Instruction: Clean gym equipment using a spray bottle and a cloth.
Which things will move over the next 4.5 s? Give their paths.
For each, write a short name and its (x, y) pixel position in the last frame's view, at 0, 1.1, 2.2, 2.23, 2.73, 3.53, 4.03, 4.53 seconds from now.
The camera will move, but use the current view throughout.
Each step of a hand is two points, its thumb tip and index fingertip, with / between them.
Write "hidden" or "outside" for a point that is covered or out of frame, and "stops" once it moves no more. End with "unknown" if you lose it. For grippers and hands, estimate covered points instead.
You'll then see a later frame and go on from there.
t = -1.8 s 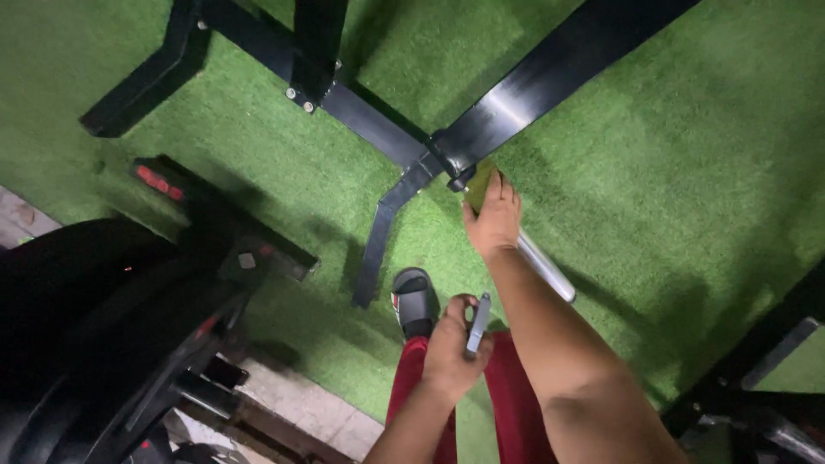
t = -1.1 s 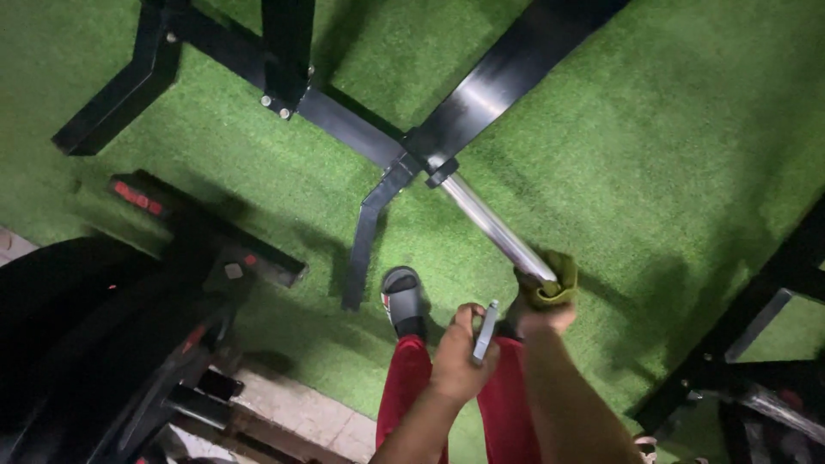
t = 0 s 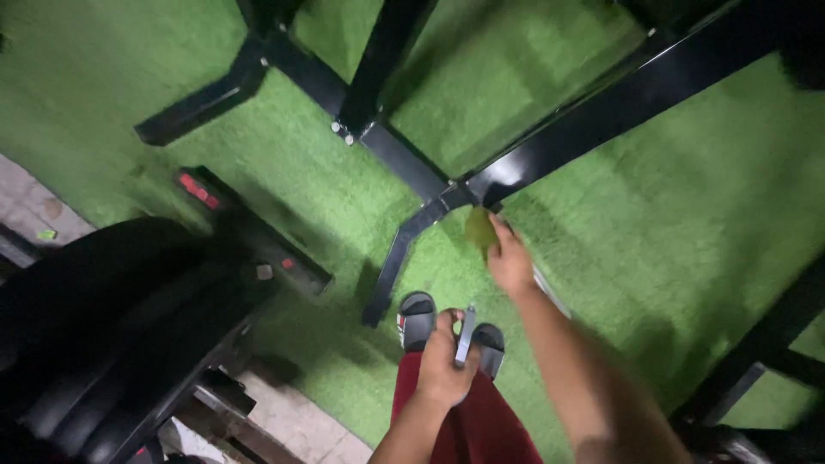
olive green cloth: (481, 228) hidden hidden hidden hidden hidden outside outside
translucent spray bottle: (464, 342) hidden hidden hidden hidden hidden outside hidden

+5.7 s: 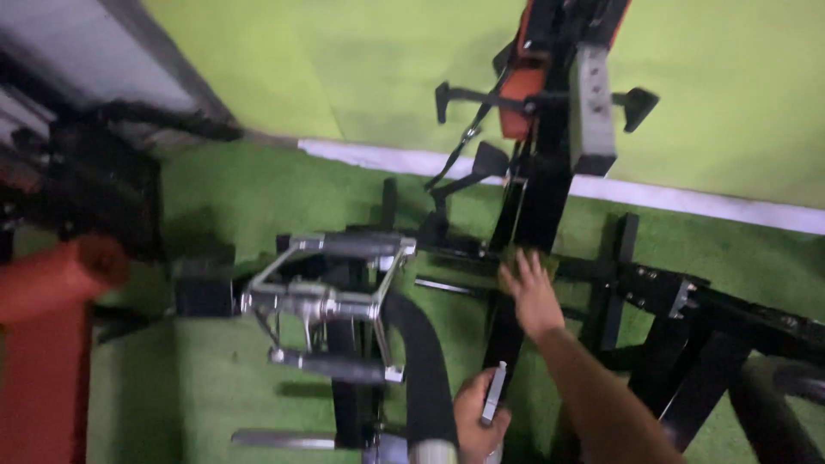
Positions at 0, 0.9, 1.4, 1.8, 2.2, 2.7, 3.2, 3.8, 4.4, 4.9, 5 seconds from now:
olive green cloth: (528, 263) outside outside outside outside outside outside outside outside outside outside
translucent spray bottle: (492, 402) outside outside outside outside outside outside outside outside outside outside
left hand: (500, 406)/(495, 370) outside outside outside outside outside outside outside outside outside outside
right hand: (520, 290)/(503, 264) outside/(370, 456) outside outside outside outside outside outside outside outside outside

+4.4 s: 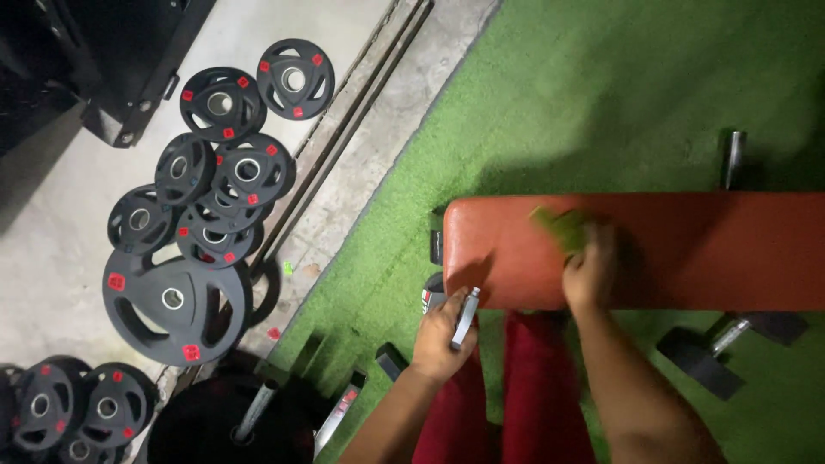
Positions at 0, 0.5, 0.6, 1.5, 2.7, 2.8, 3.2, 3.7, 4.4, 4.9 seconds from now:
olive green cloth: (567, 228) (548, 213) (628, 209) (491, 263) (466, 224) (495, 261) (704, 267) (780, 260) (767, 202) (723, 196)
translucent spray bottle: (464, 321) (540, 323) (570, 323) (480, 362) (463, 351) (477, 349) (569, 326) (692, 305) (689, 268) (703, 247)
left hand: (468, 331)/(464, 287) (542, 334)/(527, 294) (572, 333)/(555, 294) (495, 367)/(473, 334) (472, 364)/(459, 325) (485, 360)/(476, 320) (567, 340)/(570, 302) (674, 322)/(677, 285) (688, 280)/(678, 255) (703, 249)/(694, 234)
right hand: (567, 252)/(570, 227) (562, 239)/(558, 212) (633, 240)/(637, 211) (475, 280)/(480, 258) (461, 262)/(453, 225) (494, 299)/(482, 266) (674, 277)/(694, 260) (753, 272)/(778, 255) (756, 217)/(771, 210) (727, 210)/(720, 189)

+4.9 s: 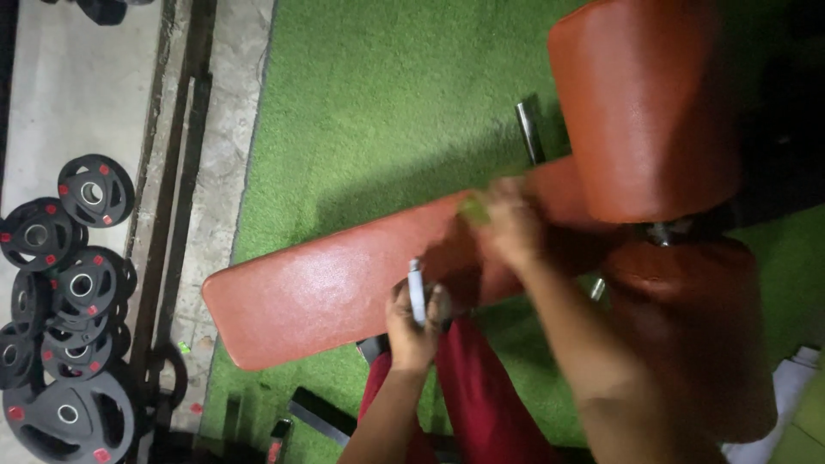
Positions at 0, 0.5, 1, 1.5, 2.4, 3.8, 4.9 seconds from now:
olive green cloth: (482, 206) (459, 267) (434, 330) (171, 443) outside (78, 248) hidden
translucent spray bottle: (418, 296) (503, 268) (480, 246) stops
small black weight plate with red labels: (36, 236) (36, 236) (36, 236) (36, 236) (36, 236) (37, 228) outside
left hand: (437, 290)/(427, 274) (507, 278)/(482, 243) (424, 382)/(392, 341) outside/(164, 448) outside (0, 245)/outside outside
right hand: (490, 221)/(478, 200) (494, 320)/(501, 293) (448, 331)/(450, 302) (196, 441)/(205, 400) outside (52, 231)/(77, 229) outside

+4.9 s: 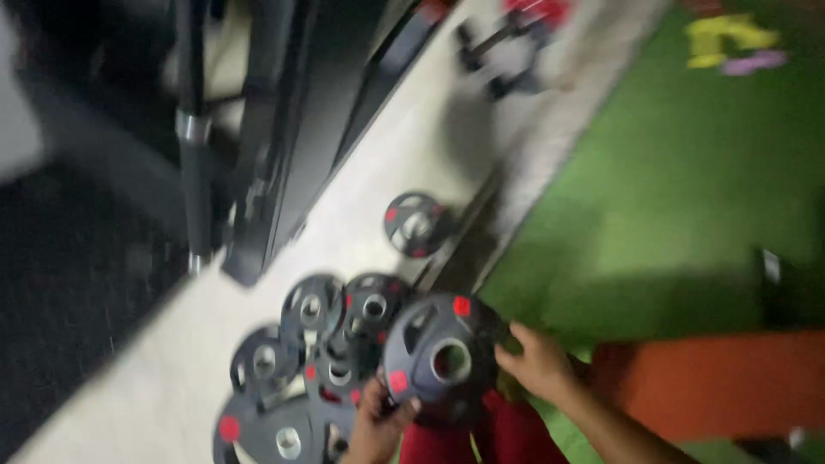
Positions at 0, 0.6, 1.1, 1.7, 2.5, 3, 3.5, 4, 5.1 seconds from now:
small black weight plate with red labels: (447, 360) outside outside outside outside outside outside outside outside
left hand: (416, 404)/(402, 371) outside outside outside outside outside outside outside outside
right hand: (496, 349)/(508, 333) outside outside outside outside outside outside outside outside

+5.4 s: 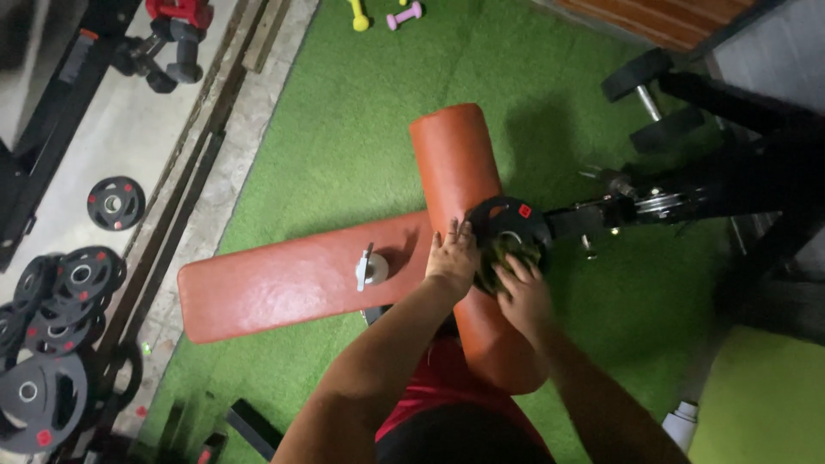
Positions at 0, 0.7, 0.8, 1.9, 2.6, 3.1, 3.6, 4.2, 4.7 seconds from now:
olive green cloth: (507, 264) (523, 250) (539, 224) (549, 226) (525, 290) (465, 223) (488, 289) (458, 221) (551, 261)
small black weight plate with red labels: (508, 244) (507, 248) (506, 249) (508, 250) (506, 250) (489, 253) (494, 250) (491, 246) (492, 252)
left hand: (469, 259)/(471, 234) (473, 267)/(469, 234) (470, 266)/(468, 233) (470, 289)/(466, 242) (453, 299)/(437, 253) (460, 275)/(452, 260) (461, 271)/(448, 251) (411, 250)/(447, 258) (452, 263)/(450, 258)
right hand: (506, 290)/(502, 262) (532, 274)/(523, 246) (540, 252)/(541, 220) (548, 242)/(559, 216) (549, 306)/(531, 288) (487, 255)/(467, 225) (495, 319)/(494, 285) (465, 260)/(453, 232) (554, 287)/(548, 259)

